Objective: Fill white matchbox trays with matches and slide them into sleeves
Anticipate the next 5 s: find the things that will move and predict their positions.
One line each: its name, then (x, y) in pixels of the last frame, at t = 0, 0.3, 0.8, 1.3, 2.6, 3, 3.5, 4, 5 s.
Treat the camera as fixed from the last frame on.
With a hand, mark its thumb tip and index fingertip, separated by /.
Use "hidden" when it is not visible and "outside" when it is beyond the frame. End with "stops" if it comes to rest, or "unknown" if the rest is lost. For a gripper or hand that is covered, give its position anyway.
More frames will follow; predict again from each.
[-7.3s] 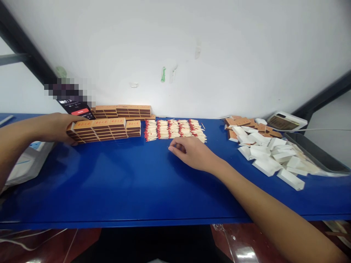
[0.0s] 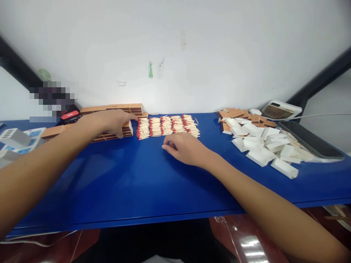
white matchbox tray: hidden hidden hidden hidden hidden (228, 123) (162, 146) (157, 153) (158, 155)
left hand: (120, 135)/(140, 119) (120, 136)/(138, 118) (118, 135)/(137, 119) (131, 129)/(136, 110) (148, 152)/(148, 152) (147, 150)/(146, 150) (152, 158)/(152, 144) (153, 160)/(153, 151) (152, 160)/(153, 151)
right hand: (165, 146)/(166, 148) (164, 146)/(166, 148) (165, 146)/(166, 149) (165, 146)/(167, 149) (227, 114)/(230, 117) (227, 124)/(229, 128) (168, 149)/(170, 152) (176, 136)/(178, 140) (191, 138)/(195, 140)

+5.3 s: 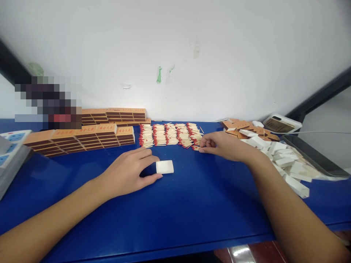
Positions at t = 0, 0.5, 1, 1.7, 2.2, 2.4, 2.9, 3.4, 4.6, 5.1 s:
small bunch of red-tipped matches: hidden hidden hidden (195, 148) (191, 150) (186, 148) (167, 167) (167, 175) (167, 175) hidden
red-tipped match: hidden hidden hidden hidden hidden hidden hidden hidden (174, 160) (167, 173)
right hand: (199, 149)/(205, 150) (205, 150)/(209, 153) (199, 151)/(203, 150) (192, 148)/(201, 152) (191, 149)/(197, 153) (185, 151)/(190, 155) (171, 169)/(170, 171) (173, 166)/(172, 168) (174, 160)/(178, 163) (174, 163)/(173, 166)

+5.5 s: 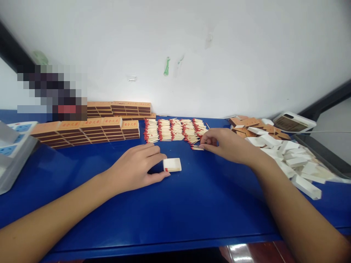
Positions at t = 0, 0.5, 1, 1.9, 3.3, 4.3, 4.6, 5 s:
small bunch of red-tipped matches: (197, 148) (198, 149) (173, 168) (173, 169) hidden hidden hidden hidden
small bunch of red-tipped matches: hidden hidden hidden (196, 150) (195, 150) (172, 167) hidden hidden
right hand: (202, 144)/(204, 147) (197, 146)/(201, 150) (180, 165)/(181, 168) (197, 147)/(201, 152) (196, 148)/(199, 152) (183, 157)/(182, 160) (197, 148)/(200, 151) (194, 149)/(197, 153)

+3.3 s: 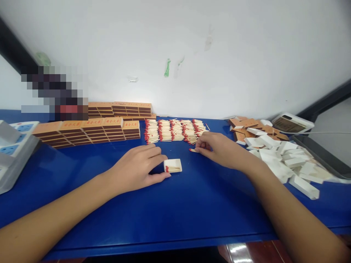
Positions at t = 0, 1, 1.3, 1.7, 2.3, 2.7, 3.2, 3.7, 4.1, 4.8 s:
small bunch of red-tipped matches: (195, 150) (173, 167) hidden hidden hidden hidden hidden hidden hidden hidden
small bunch of red-tipped matches: hidden hidden (194, 151) (193, 150) (173, 164) (173, 168) hidden hidden hidden hidden
small bunch of red-tipped matches: hidden hidden hidden hidden hidden hidden (197, 145) (197, 145) (197, 146) (173, 168)
right hand: (196, 148)/(200, 152) (183, 157)/(183, 159) (198, 148)/(200, 151) (194, 149)/(198, 153) (179, 161)/(180, 164) (192, 153)/(194, 155) (199, 150)/(202, 153) (201, 145)/(202, 149) (199, 145)/(201, 149) (178, 166)/(178, 168)

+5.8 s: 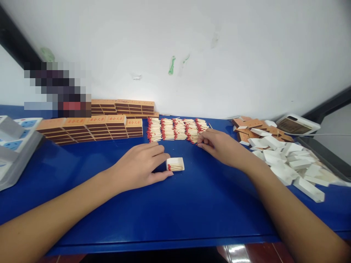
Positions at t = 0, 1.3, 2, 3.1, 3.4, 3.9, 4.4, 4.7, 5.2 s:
small bunch of red-tipped matches: (196, 142) (196, 141) (196, 141) (175, 165) hidden hidden hidden hidden hidden
red-tipped match: hidden hidden hidden hidden (198, 143) (187, 149) (175, 165) hidden hidden
right hand: (201, 144)/(202, 147) (201, 141)/(200, 144) (198, 142)/(200, 146) (189, 151)/(189, 155) (202, 143)/(200, 146) (188, 150)/(190, 153) (193, 146)/(193, 150) (215, 140)/(214, 143) (211, 141)/(211, 145)

